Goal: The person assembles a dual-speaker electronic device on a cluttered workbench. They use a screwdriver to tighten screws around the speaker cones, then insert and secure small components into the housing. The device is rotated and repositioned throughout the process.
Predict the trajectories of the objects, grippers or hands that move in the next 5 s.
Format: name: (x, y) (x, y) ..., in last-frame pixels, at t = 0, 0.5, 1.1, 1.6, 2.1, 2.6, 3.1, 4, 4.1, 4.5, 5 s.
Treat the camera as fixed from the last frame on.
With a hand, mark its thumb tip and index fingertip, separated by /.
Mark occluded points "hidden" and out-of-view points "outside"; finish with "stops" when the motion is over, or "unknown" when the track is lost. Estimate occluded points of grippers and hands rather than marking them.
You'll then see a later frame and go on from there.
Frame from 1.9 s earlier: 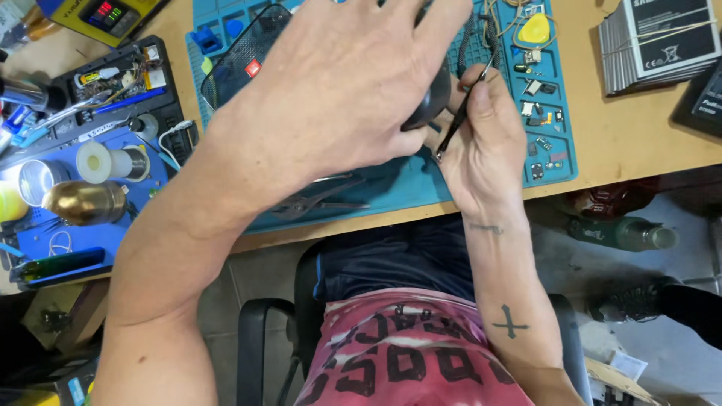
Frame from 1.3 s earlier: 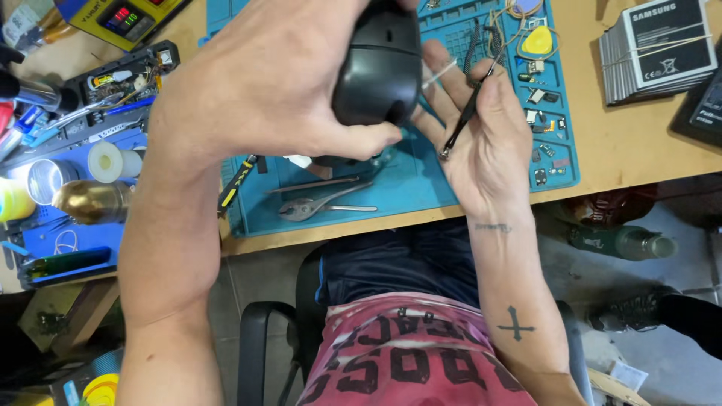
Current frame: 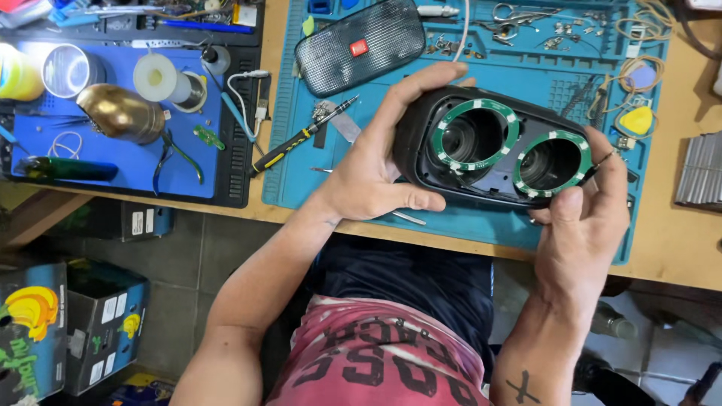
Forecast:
black dual-speaker housing with green rings: (496, 149) (485, 154) (483, 153) (474, 159) (468, 169) (477, 175) (481, 182) (473, 163) (473, 158) (480, 159) (486, 168)
small black precision screwdriver: (581, 180) (582, 172) (462, 222) (439, 217) (461, 230) (499, 243) (494, 247) (520, 252) (533, 261) (481, 224) (448, 225)
left hand: (439, 209)/(449, 75) (430, 198)/(440, 96) (430, 208)/(444, 108) (430, 212)/(445, 118) (464, 228)/(472, 130) (489, 231)/(487, 130) (496, 238)/(491, 141) (478, 227)/(471, 116) (460, 220)/(463, 103) (433, 205)/(437, 111) (437, 208)/(444, 126)
right hand: (571, 194)/(589, 136) (576, 182)/(581, 146) (510, 244)/(469, 221) (493, 225)/(450, 211) (493, 240)/(478, 220) (503, 251)/(523, 233) (514, 259)/(518, 248) (523, 254)/(545, 250) (532, 260)/(554, 245) (503, 233)/(494, 212) (465, 227)/(464, 230)

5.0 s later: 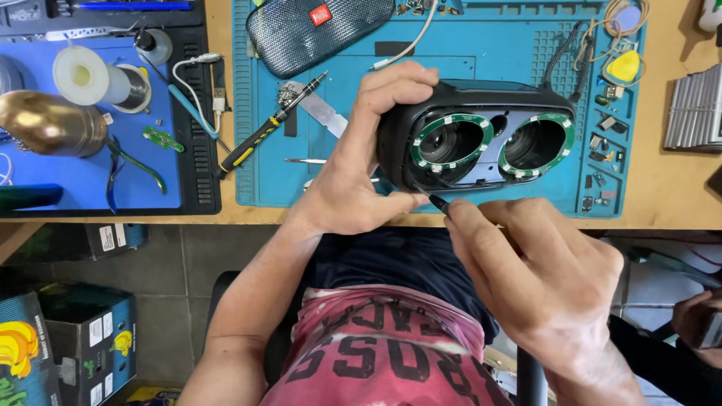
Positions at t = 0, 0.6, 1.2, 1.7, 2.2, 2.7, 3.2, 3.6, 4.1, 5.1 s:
black dual-speaker housing with green rings: (476, 138) (448, 140) (450, 144) (438, 146) (447, 146) (446, 150) (480, 148) (434, 155) (442, 170) (415, 156)
small black precision screwdriver: (441, 205) (421, 197) (446, 209) (451, 207) (450, 206) (460, 206) (511, 210) (489, 213) (471, 217) (440, 232)
left hand: (426, 187)/(426, 96) (408, 200)/(425, 94) (442, 193)/(429, 97) (421, 209)/(432, 94) (438, 202)/(435, 97) (440, 220)/(443, 97) (503, 222)/(476, 87) (442, 248)/(468, 80) (459, 253)/(483, 85) (357, 224)/(351, 57)
right hand: (460, 205)/(459, 208) (451, 193)/(445, 198) (441, 211)/(485, 233) (461, 214)/(482, 225) (451, 212)/(480, 227) (482, 199)/(499, 232) (511, 210)/(542, 225) (477, 219)/(537, 225) (459, 230)/(549, 232) (447, 228)/(452, 232)

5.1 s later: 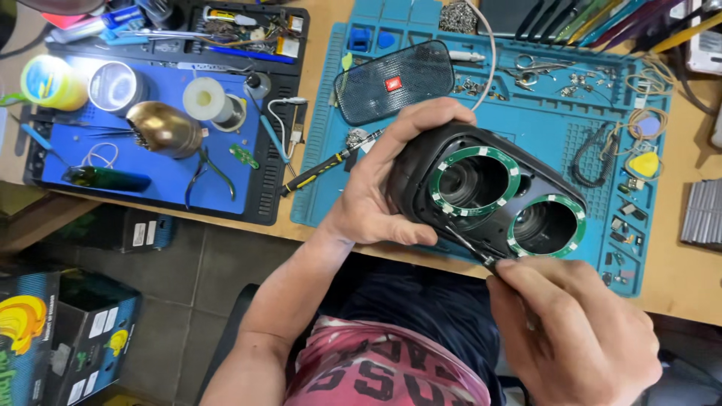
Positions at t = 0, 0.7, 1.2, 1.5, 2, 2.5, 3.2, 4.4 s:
black dual-speaker housing with green rings: (487, 194) (495, 184) (488, 184) (493, 182) (483, 174) (474, 162) (472, 167) (469, 183)
small black precision screwdriver: (492, 264) (465, 265) (457, 250) (456, 228) (451, 228) (478, 229) (502, 241) (505, 240)
left hand: (429, 240)/(448, 115) (440, 240)/(444, 124) (438, 243)/(449, 130) (444, 240)/(461, 126) (448, 233)/(452, 115) (467, 227)/(459, 121) (478, 229)/(477, 131) (492, 239)/(496, 144)
right hand: (498, 262)/(504, 265) (476, 269)/(485, 265) (482, 292)/(476, 256) (457, 292)/(465, 242) (473, 235)/(464, 238) (474, 245)/(511, 238) (492, 243)/(528, 246) (497, 243)/(536, 257)

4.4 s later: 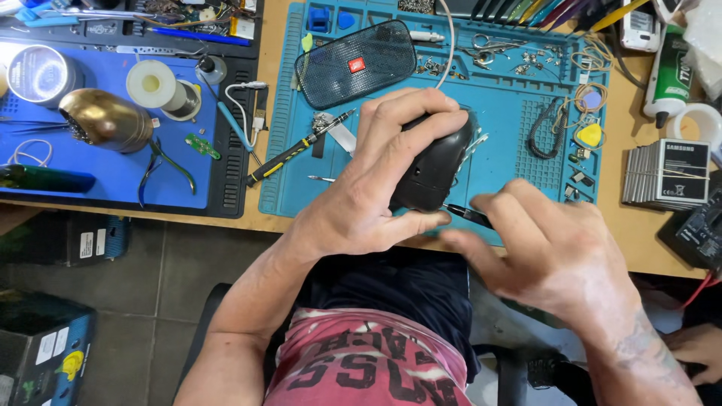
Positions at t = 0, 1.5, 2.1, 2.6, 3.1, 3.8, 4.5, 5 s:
black dual-speaker housing with green rings: (434, 160) (468, 167) (460, 164) (459, 167) (458, 166) (462, 166) (463, 170) (464, 172)
small black precision screwdriver: (470, 215) (500, 214) (497, 213) (495, 214) (493, 214) (500, 216) (496, 213) (504, 220)
left hand: (459, 214)/(458, 120) (490, 192)/(513, 126) (474, 183)/(504, 122) (472, 186)/(505, 125) (485, 195)/(502, 120) (478, 187)/(504, 124) (481, 192)/(504, 125) (484, 192)/(504, 127)
right hand: (463, 219)/(499, 229) (480, 219)/(507, 204) (480, 208)/(508, 207) (477, 210)/(502, 201) (476, 213)/(500, 201) (481, 210)/(506, 213) (482, 209)/(506, 214) (493, 209)/(516, 218)

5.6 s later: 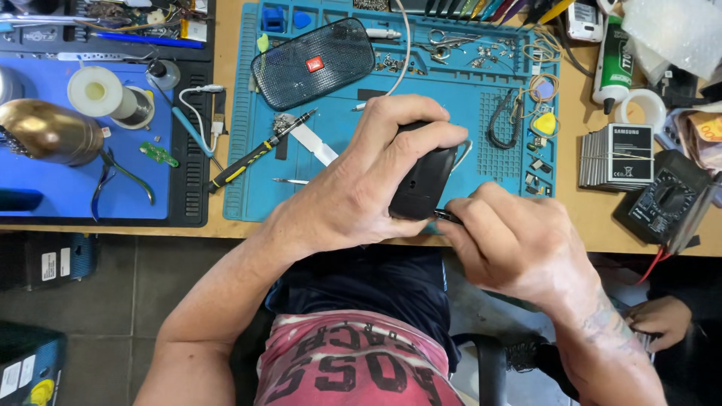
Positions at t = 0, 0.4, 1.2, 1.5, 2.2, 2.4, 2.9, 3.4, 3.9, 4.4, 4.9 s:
black dual-speaker housing with green rings: (424, 174) (422, 177) (405, 151) (445, 151) (431, 159) stops
small black precision screwdriver: (450, 217) (443, 215) (501, 228) (550, 192) (528, 200) hidden hidden hidden hidden hidden (494, 209)
left hand: (454, 202)/(457, 134) (453, 207)/(458, 139) (429, 204)/(422, 99) (444, 184)/(426, 82) (408, 185)/(408, 108) (415, 192)/(415, 107) (480, 240)/(451, 155) (449, 236)/(429, 182) (444, 223)/(424, 194) (425, 195)/(417, 192) (427, 182)/(418, 193)
right hand: (441, 220)/(464, 214) (445, 219)/(463, 231) (501, 236)/(496, 224) (531, 201)/(540, 178) (469, 210)/(530, 170) (467, 203)/(503, 171) (466, 206)/(489, 172) (465, 227)/(482, 189) (472, 230)/(486, 196) (498, 211)/(479, 187) (497, 225)/(466, 192)

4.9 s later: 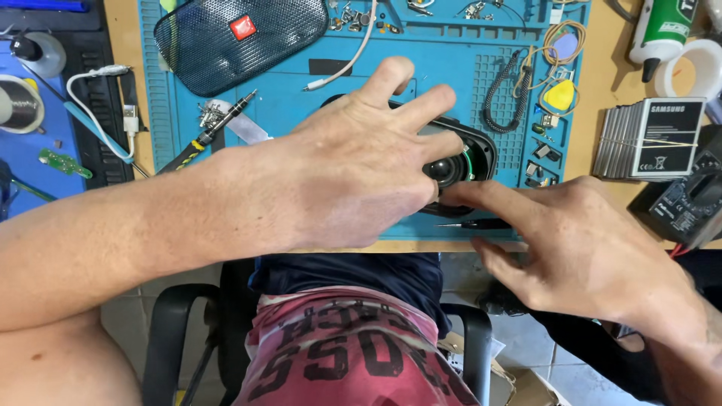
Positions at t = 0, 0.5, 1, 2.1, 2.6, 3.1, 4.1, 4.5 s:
left hand: (398, 189)/(389, 200) (383, 196)/(422, 194) (405, 177)/(401, 203) (405, 171)/(403, 197) (392, 174)/(394, 196) (389, 170)/(391, 195) (378, 167)/(408, 198) (396, 175)/(420, 194)
right hand: (485, 245)/(450, 200) (464, 242)/(442, 203) (462, 232)/(432, 202) (455, 220)/(446, 204) (451, 211)/(435, 190) (484, 202)/(437, 184) (488, 202)/(446, 186) (480, 201)/(444, 186)

